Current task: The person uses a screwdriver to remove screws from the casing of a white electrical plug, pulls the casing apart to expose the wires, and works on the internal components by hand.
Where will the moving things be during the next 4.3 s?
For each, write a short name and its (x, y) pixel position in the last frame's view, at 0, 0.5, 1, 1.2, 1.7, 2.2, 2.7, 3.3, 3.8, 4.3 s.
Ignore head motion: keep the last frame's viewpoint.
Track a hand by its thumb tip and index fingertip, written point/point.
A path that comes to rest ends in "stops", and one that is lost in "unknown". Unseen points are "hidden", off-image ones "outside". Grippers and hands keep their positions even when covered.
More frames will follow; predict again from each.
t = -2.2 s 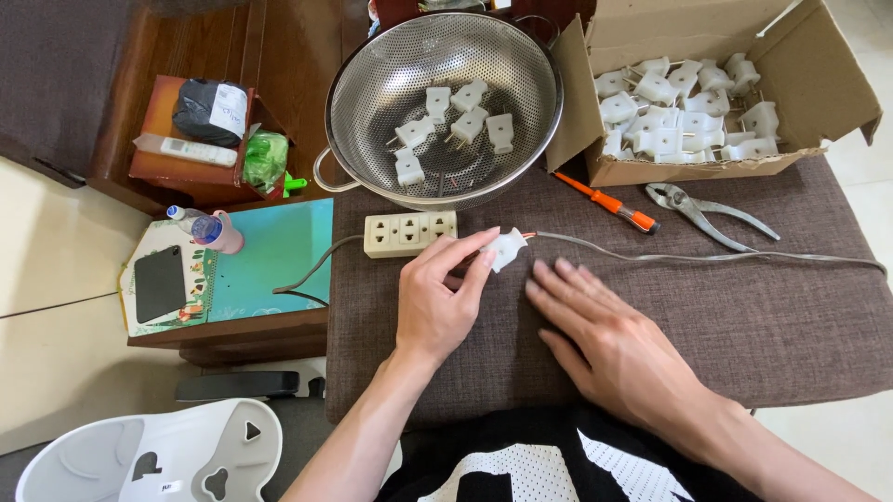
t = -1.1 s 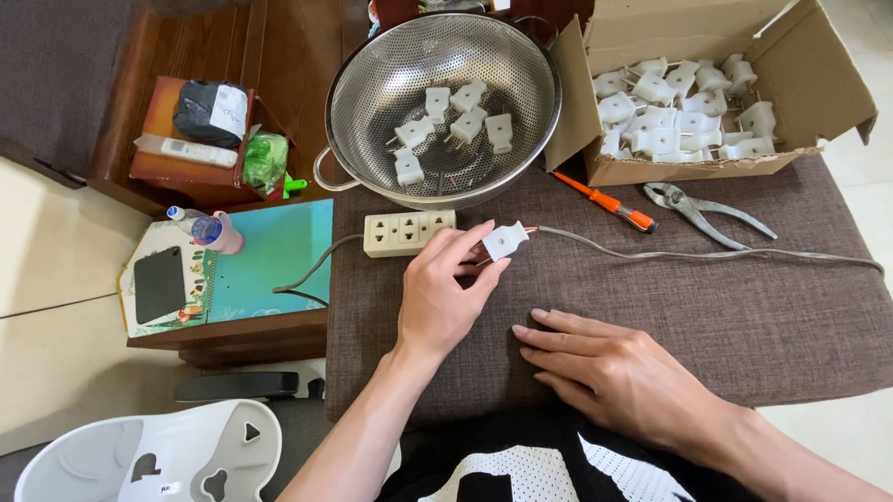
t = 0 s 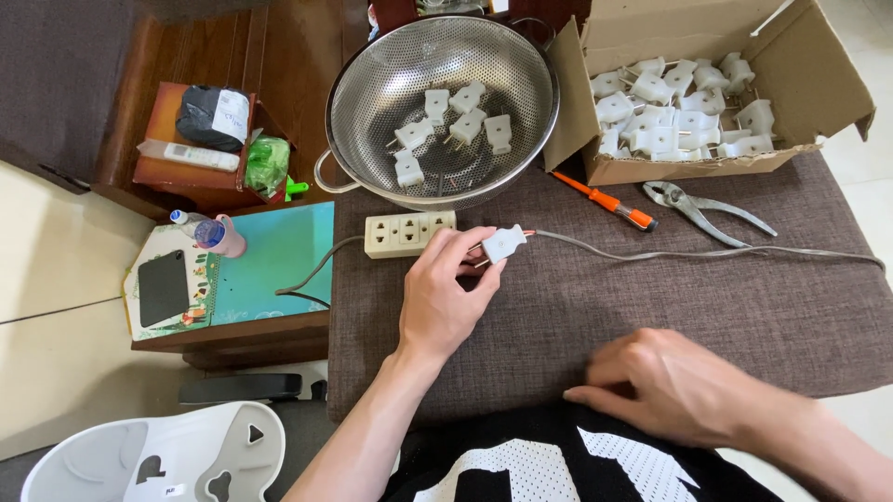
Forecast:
orange screwdriver: (606, 201) (606, 201) (606, 201) (606, 201) (608, 204) (635, 183) (574, 207) (599, 222) (605, 226) (577, 237)
grey electrical cord: (698, 254) (697, 255) (694, 253) (696, 254) (748, 249) (762, 248) (697, 231) (730, 239) (774, 236) (727, 243)
right hand: (567, 396)/(591, 400) (516, 368)/(481, 356) (514, 379)/(518, 391) (554, 298)/(552, 308) (622, 234)/(632, 207) (674, 214)/(666, 203) (625, 220)/(599, 200) (633, 219)/(623, 217) (632, 207)/(632, 220) (586, 237)/(593, 232)

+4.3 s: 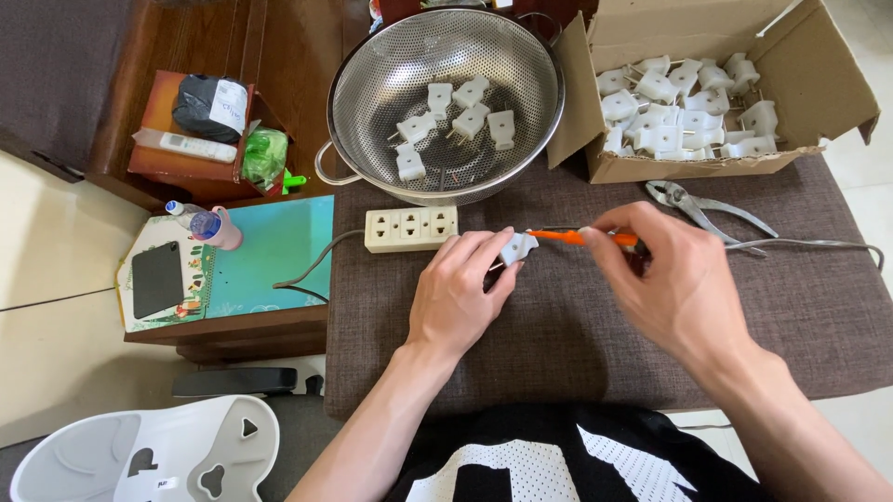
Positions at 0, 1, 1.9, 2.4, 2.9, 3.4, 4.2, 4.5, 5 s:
orange screwdriver: (583, 237) (572, 243) (570, 241) (567, 242) (553, 240) (544, 241) stops
grey electrical cord: (734, 245) (722, 246) (724, 245) (721, 245) (714, 245) stops
right hand: (591, 237)/(598, 232) (580, 229)/(591, 237) (565, 238)/(583, 240) (562, 226)/(598, 244) (549, 228)/(579, 246) (542, 239)/(577, 248) (541, 219)/(586, 238) (545, 232)/(563, 237) (542, 219)/(553, 193)

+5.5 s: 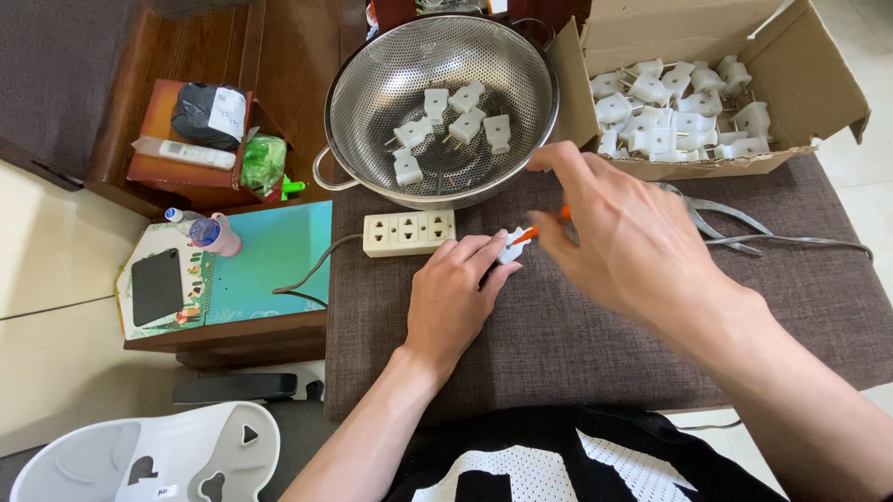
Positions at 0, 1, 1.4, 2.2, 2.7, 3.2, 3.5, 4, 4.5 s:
orange screwdriver: (541, 227) (538, 234) (546, 221) (585, 216) (591, 207) stops
white plug casing with screw: (511, 245) (512, 243) (511, 245) (513, 246) (517, 243) (518, 252) (522, 256) (530, 250) (527, 242)
grey electrical cord: (712, 243) (707, 243) (707, 243) (750, 242) (732, 250) (700, 257) (702, 257) stops
left hand: (516, 265)/(505, 234) (518, 265)/(506, 233) (517, 264)/(505, 233) (511, 257)/(501, 223) (511, 256)/(508, 228) (510, 259)/(512, 249) (509, 261)/(508, 259) (529, 253)/(499, 225) (512, 239)/(507, 217)
right hand: (540, 206)/(549, 169) (521, 210)/(549, 199) (550, 202)/(559, 183) (604, 209)/(593, 204) (615, 216)/(607, 197) (537, 267)/(534, 238) (543, 267)/(539, 245) (561, 252)/(551, 233) (550, 256)/(542, 233)

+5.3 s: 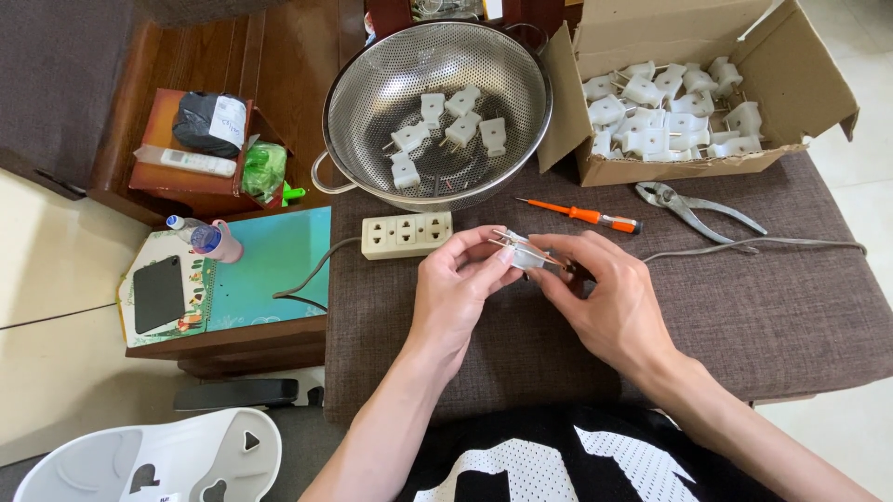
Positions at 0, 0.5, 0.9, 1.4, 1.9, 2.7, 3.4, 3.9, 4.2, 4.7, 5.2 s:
orange screwdriver: (582, 215) (582, 215) (582, 215) (582, 215) (582, 215) (582, 215) (582, 215) (582, 215) (582, 215) (610, 192) (564, 254)
grey electrical cord: (695, 251) (696, 250) (696, 249) (696, 249) (695, 249) (731, 249) (676, 271) (646, 296) (691, 256) (613, 274) (687, 261)
left hand: (514, 250)/(506, 228) (515, 248)/(507, 241) (517, 249)/(513, 243) (518, 250)/(515, 242) (518, 247)/(514, 233) (509, 236)/(513, 219) (510, 238)/(500, 239) (443, 228)/(448, 225) (460, 253)/(467, 247) (481, 254)/(490, 251) (493, 257)/(496, 251)
right hand: (536, 271)/(531, 240) (542, 260)/(539, 245) (538, 264)/(541, 255) (543, 262)/(538, 261) (546, 250)/(541, 251) (595, 235)/(586, 223) (527, 287)/(519, 250) (523, 301)/(514, 291) (570, 244)/(566, 221) (627, 216)/(622, 213) (585, 235)/(575, 257)

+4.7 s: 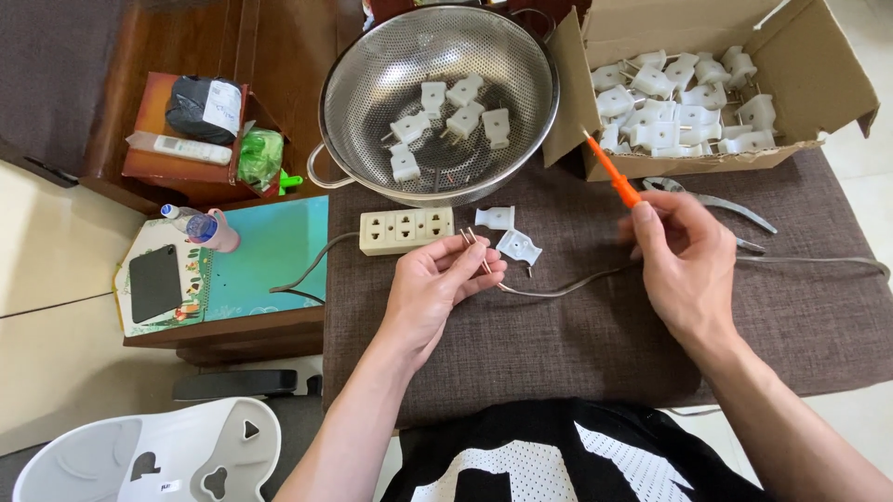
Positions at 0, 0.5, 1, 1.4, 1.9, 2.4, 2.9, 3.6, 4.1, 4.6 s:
orange screwdriver: (621, 185) (572, 249) (572, 252) (575, 249) (574, 249) (571, 252) (571, 249) (572, 246) (571, 248) (574, 240)
grey electrical cord: (621, 269) (698, 257) stops
right hand: (635, 209)/(630, 206) (592, 229)/(581, 251) (594, 227)/(580, 247) (601, 229)/(589, 244) (598, 232)/(588, 245) (596, 232)/(590, 244) (601, 230)/(592, 219) (596, 241)/(603, 214) (615, 222)/(591, 223) (602, 221)/(590, 228)

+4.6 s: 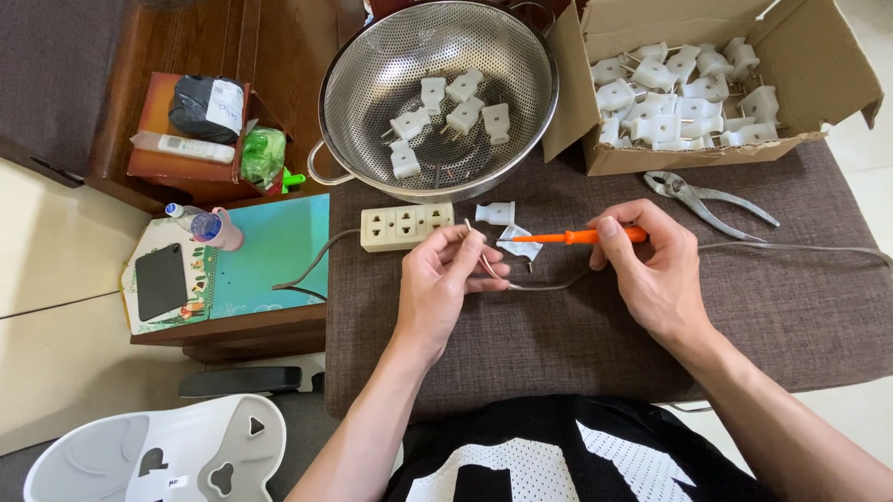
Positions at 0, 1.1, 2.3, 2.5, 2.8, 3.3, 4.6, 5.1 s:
right hand: (604, 218)/(592, 224) (603, 219)/(587, 226) (590, 235)/(590, 228) (591, 227)/(587, 242) (595, 223)/(592, 242) (599, 221)/(594, 247) (585, 235)/(583, 235) (585, 234)/(583, 239)

